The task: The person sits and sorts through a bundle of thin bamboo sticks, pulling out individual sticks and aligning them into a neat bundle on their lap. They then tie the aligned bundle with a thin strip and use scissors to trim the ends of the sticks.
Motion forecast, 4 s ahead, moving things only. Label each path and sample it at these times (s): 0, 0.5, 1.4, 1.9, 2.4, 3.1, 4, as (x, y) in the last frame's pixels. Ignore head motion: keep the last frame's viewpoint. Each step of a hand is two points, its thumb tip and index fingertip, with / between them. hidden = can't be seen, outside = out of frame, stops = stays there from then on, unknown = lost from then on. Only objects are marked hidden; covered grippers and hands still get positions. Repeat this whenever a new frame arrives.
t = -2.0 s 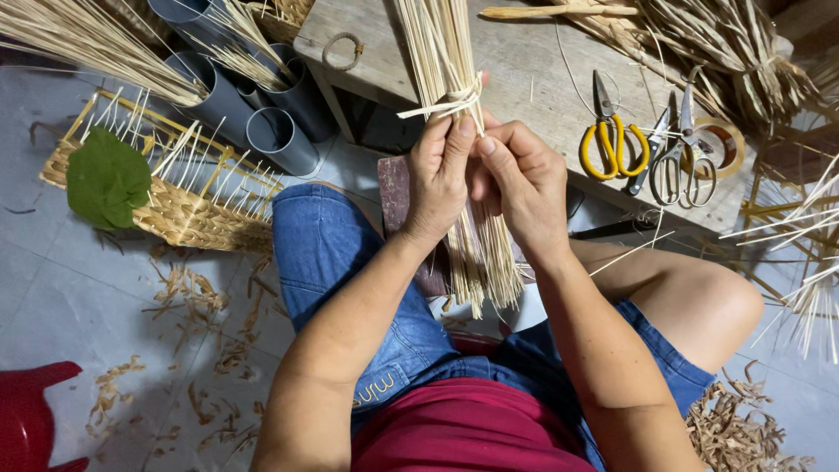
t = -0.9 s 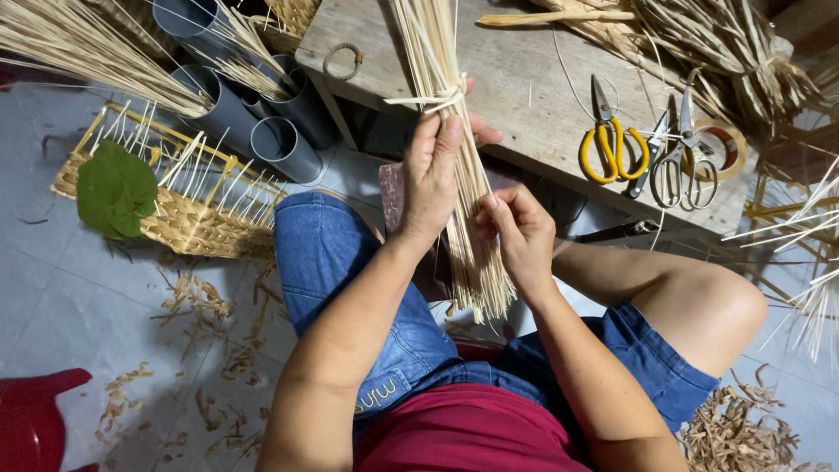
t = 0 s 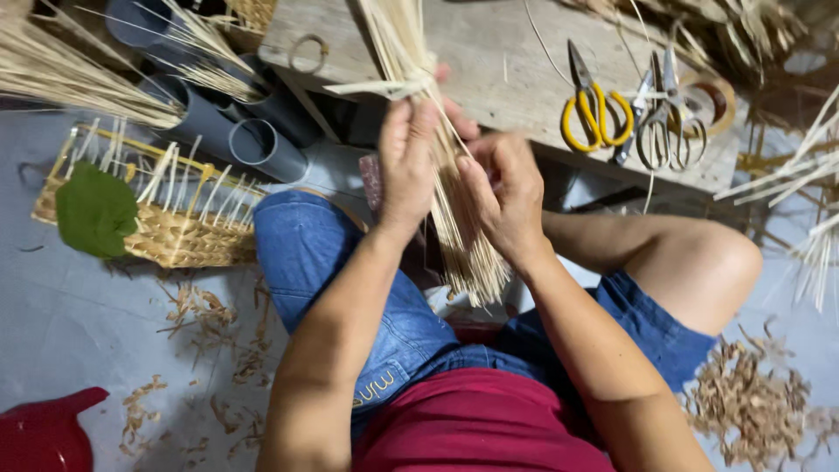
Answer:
tied bundle of bamboo sticks: (435, 138) (287, 86) (310, 77) (328, 74) (390, 95) (443, 121) (510, 114)
thin tying strip: hidden hidden hidden hidden hidden (487, 149) (506, 143)
left hand: (424, 104)/(439, 70) (268, 86)/(278, 33) (372, 117)/(381, 144) (383, 118)/(393, 129) (427, 131)/(439, 137) (466, 136)/(472, 133) (501, 152)/(493, 107)
right hand: (460, 164)/(474, 151) (441, 226)/(439, 209) (623, 79)/(613, 74) (631, 67)/(635, 66) (742, 43)/(734, 32) (492, 168)/(480, 174) (526, 135)/(508, 155)

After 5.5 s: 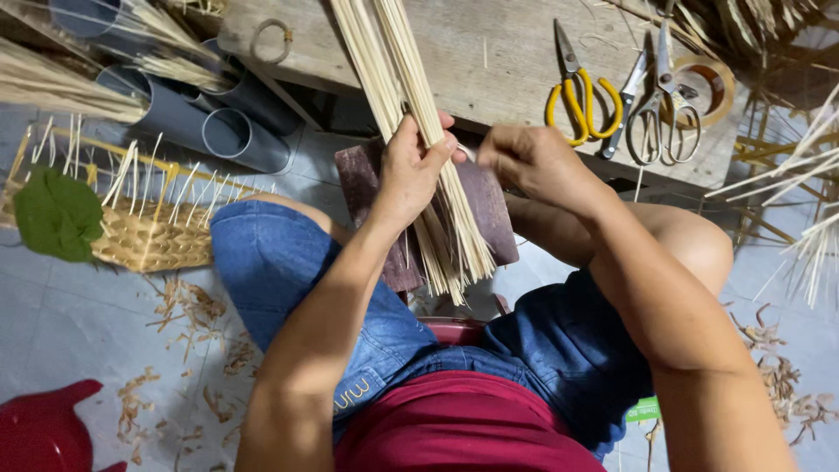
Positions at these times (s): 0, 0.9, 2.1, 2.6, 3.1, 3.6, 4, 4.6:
tied bundle of bamboo sticks: (427, 125) (460, 126) (419, 114) (442, 135) (447, 148) (396, 116) (386, 103) (373, 88)
thin tying strip: (461, 148) (488, 133) (446, 137) (456, 136) (450, 156) (423, 152) (414, 144) hidden
yellow-handled scissors: (577, 89) (577, 89) (577, 89) (577, 89) (577, 89) (577, 89) (565, 86) (490, 214)
left hand: (456, 142)/(452, 126) (480, 142)/(477, 120) (444, 158)/(441, 118) (457, 147)/(460, 107) (470, 161)/(467, 120) (422, 116)/(419, 118) (413, 103)/(408, 98) (399, 83)/(393, 79)
right hand: (486, 159)/(491, 161) (499, 117)/(502, 123) (455, 127)/(463, 119) (472, 119)/(468, 137) (464, 137)/(473, 155) (519, 88)/(514, 94) (570, 104)/(578, 78) (497, 201)/(457, 211)

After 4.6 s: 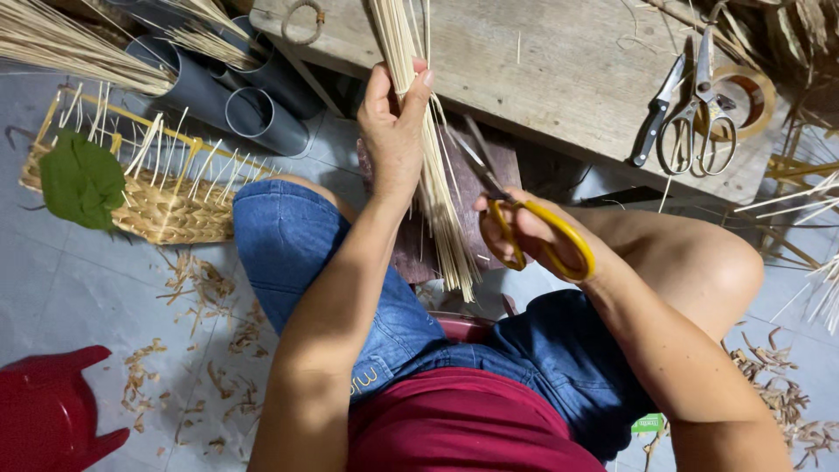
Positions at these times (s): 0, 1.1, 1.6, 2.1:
tied bundle of bamboo sticks: (401, 76) (136, 61) hidden hidden
yellow-handled scissors: (514, 212) (600, 81) (615, 91) (618, 106)
left hand: (428, 73)/(423, 69) (47, 40)/(22, 22) unknown
right hand: (520, 200)/(476, 207) (597, 96)/(624, 61) (609, 117)/(639, 77) (605, 115)/(642, 90)

